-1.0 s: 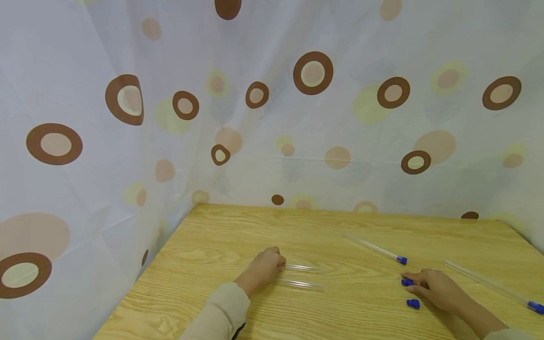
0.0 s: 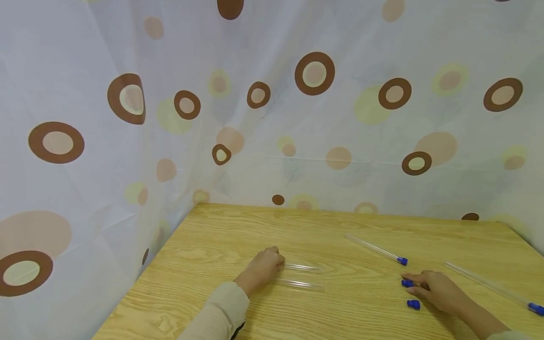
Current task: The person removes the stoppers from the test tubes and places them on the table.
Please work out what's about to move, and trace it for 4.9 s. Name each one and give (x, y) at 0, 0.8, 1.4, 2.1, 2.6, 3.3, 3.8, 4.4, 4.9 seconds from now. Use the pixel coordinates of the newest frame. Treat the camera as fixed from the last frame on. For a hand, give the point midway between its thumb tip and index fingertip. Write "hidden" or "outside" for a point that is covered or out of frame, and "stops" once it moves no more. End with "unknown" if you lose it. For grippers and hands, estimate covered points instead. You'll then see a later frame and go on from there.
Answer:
left hand: (289, 263) (288, 265) (288, 266) (288, 263) (293, 255) (307, 256) (320, 256) (333, 258) (343, 256)
right hand: (405, 279) (406, 279) (405, 280) (405, 278) (406, 272) (408, 269) (406, 267) (403, 261) (400, 255)

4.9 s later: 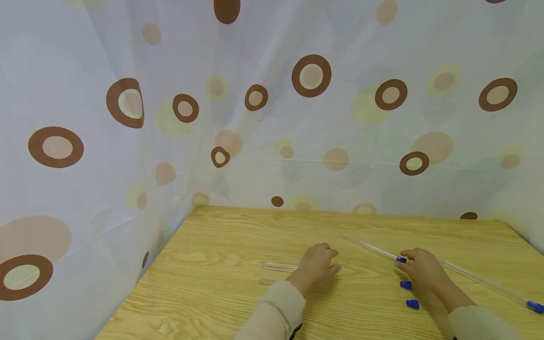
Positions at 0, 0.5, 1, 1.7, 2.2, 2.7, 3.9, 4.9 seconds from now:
clear glass test tube: (371, 247) (371, 247) (371, 247) (371, 247) (371, 248) (371, 251) (366, 257) (354, 259)
blue stopper: (401, 260) (401, 260) (401, 260) (400, 260) (401, 261) (402, 261) (399, 261) (386, 262)
left hand: (342, 257) (346, 256) (353, 259) (357, 262) (354, 266) (355, 266) (347, 257) (338, 256)
right hand: (398, 255) (398, 254) (399, 254) (397, 257) (397, 259) (397, 261) (394, 260) (381, 261)

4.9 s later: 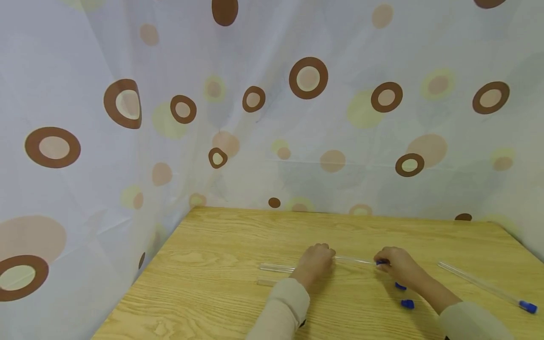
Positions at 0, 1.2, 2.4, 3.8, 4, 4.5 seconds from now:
clear glass test tube: (350, 260) (344, 263) (341, 274) (338, 285) (339, 289) (337, 295)
blue stopper: (382, 263) (376, 267) (374, 279) (373, 291) (374, 295) (373, 300)
left hand: (334, 257) (329, 260) (325, 271) (322, 281) (322, 283) (321, 289)
right hand: (377, 262) (372, 267) (370, 278) (370, 293) (371, 295) (371, 301)

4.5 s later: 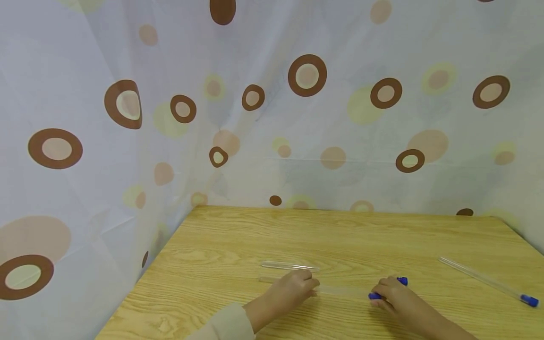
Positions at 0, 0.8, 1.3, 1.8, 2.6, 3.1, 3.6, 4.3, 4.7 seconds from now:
clear glass test tube: (337, 291) (332, 297) stops
blue stopper: (374, 297) (368, 301) (365, 303) (363, 303) (365, 299) stops
left hand: (321, 286) (315, 292) (313, 294) stops
right hand: (372, 297) (366, 302) (363, 304) (361, 303) (363, 299) stops

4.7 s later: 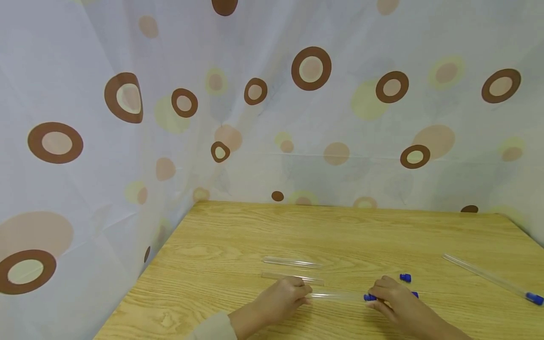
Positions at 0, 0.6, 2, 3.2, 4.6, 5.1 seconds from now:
clear glass test tube: (332, 297) (332, 297) (327, 298) (320, 300) (303, 300) (298, 300)
blue stopper: (370, 297) (370, 300) (374, 301) (388, 306) (404, 313) (407, 318)
left hand: (315, 293) (315, 294) (311, 293) (302, 294) (287, 294) (283, 294)
right hand: (369, 298) (367, 299) (370, 299) (383, 305) (399, 310) (401, 316)

